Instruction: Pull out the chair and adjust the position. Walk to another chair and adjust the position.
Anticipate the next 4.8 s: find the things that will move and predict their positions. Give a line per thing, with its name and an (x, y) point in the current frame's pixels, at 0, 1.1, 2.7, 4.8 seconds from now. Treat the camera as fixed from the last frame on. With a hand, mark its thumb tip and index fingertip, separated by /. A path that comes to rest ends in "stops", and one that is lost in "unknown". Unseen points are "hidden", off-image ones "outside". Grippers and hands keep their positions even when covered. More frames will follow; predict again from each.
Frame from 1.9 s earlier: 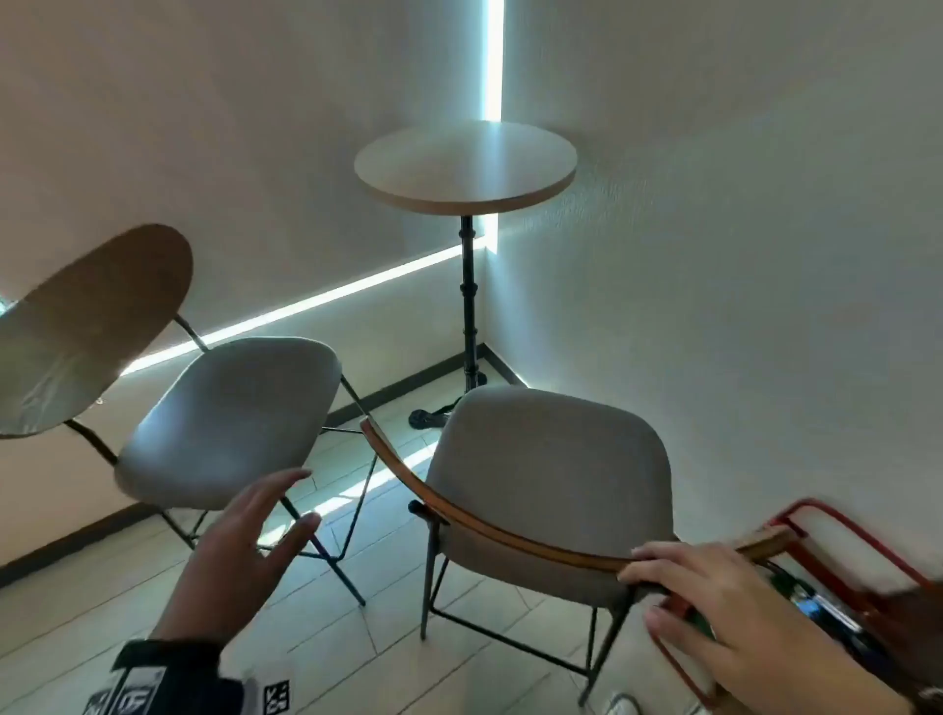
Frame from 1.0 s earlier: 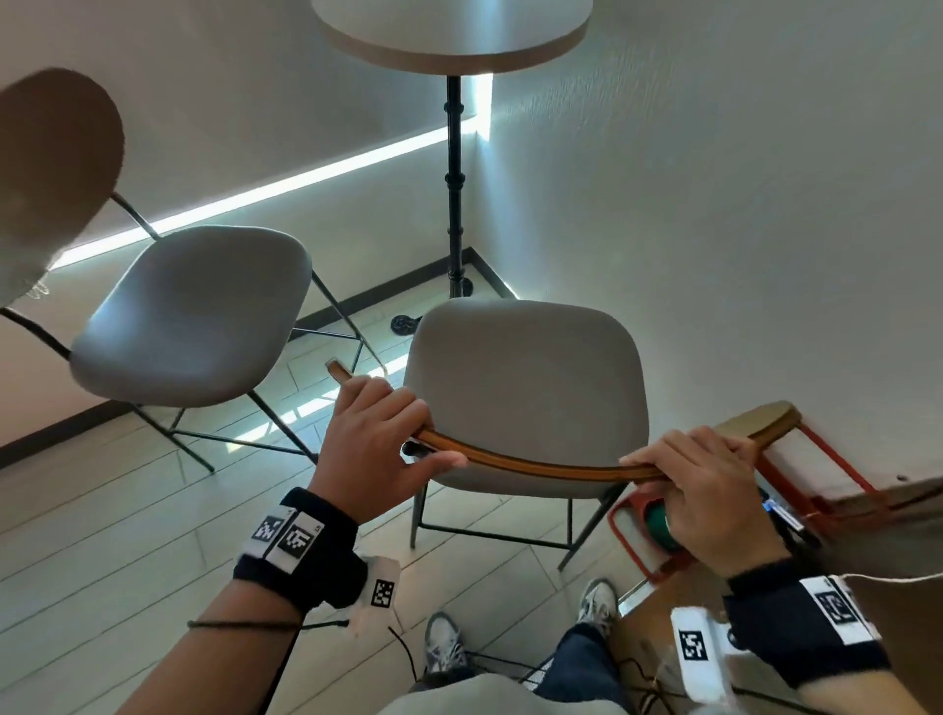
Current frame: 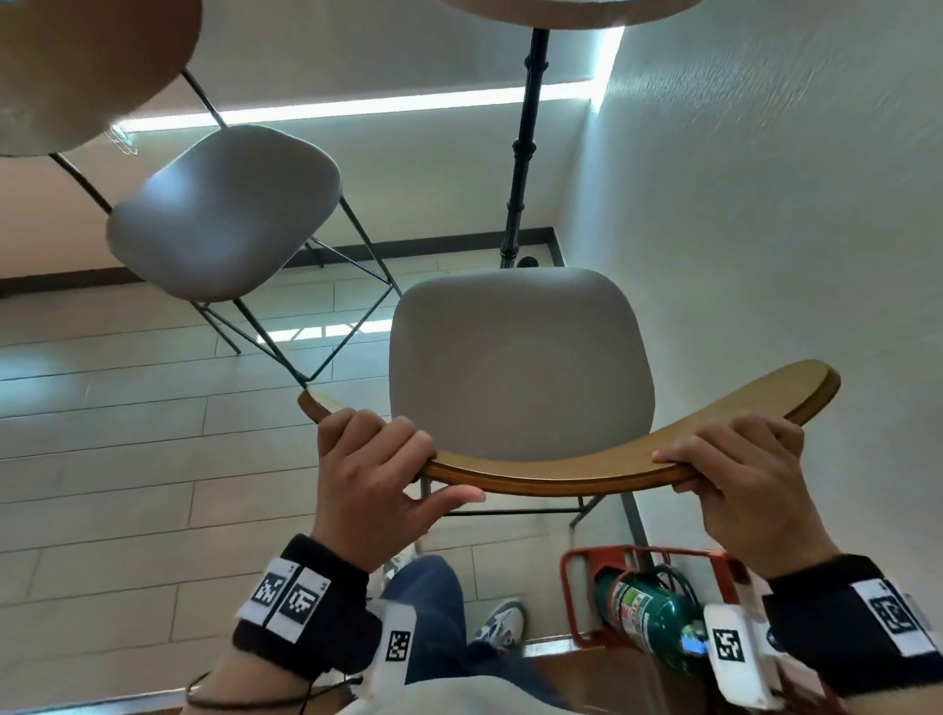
grey bar chair with wooden backrest: (522, 383) (544, 281) (560, 293) (560, 293)
left hand: (478, 485)/(416, 470) (530, 267)/(478, 268) unknown
right hand: (684, 460)/(665, 454) (693, 260)/(678, 268) unknown

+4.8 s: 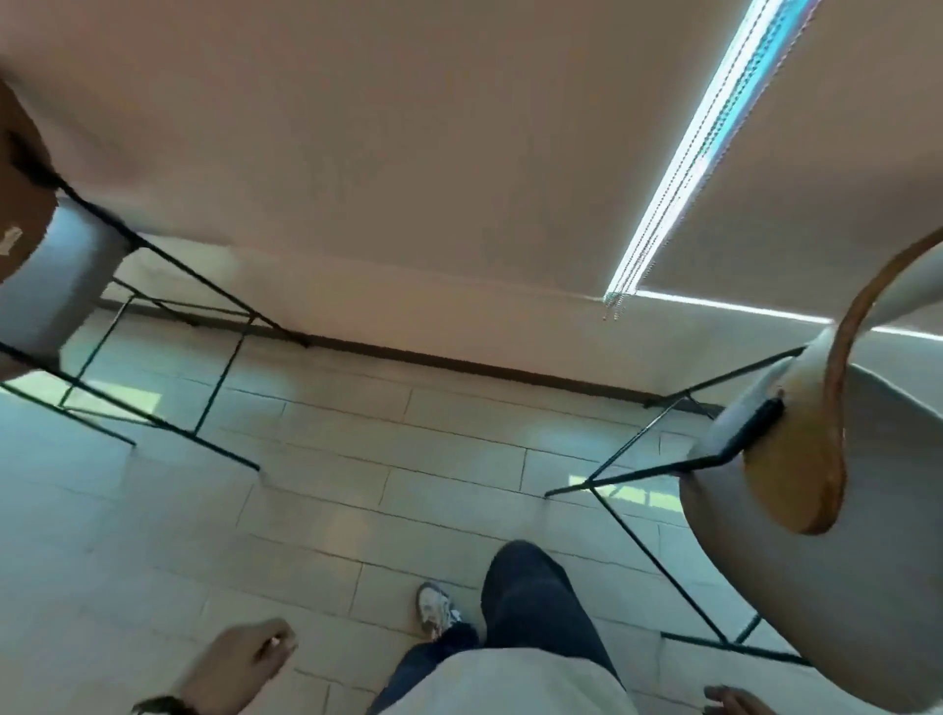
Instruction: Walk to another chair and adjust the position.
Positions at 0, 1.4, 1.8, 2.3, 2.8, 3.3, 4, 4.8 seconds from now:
grey bar chair with wooden backrest: (832, 523) (840, 493) (840, 499) (828, 515) (875, 497) (850, 460) (902, 468) outside

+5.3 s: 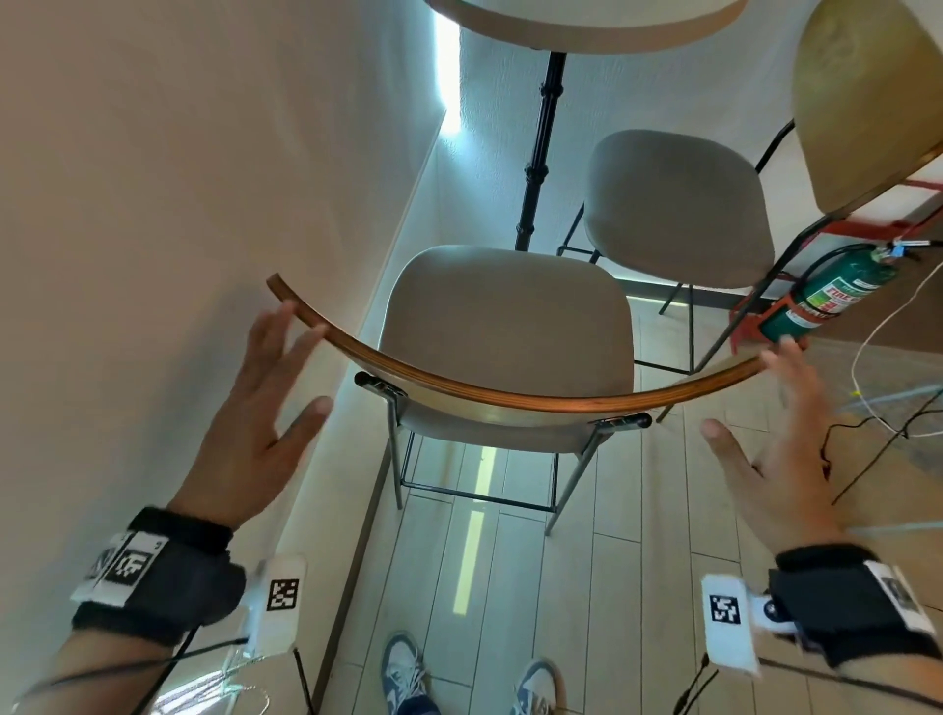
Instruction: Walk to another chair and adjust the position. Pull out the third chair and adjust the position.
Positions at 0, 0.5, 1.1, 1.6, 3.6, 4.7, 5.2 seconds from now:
grey bar chair with wooden backrest: (685, 209) (685, 209) (685, 209) (685, 209) (685, 209) (700, 206) (704, 208)

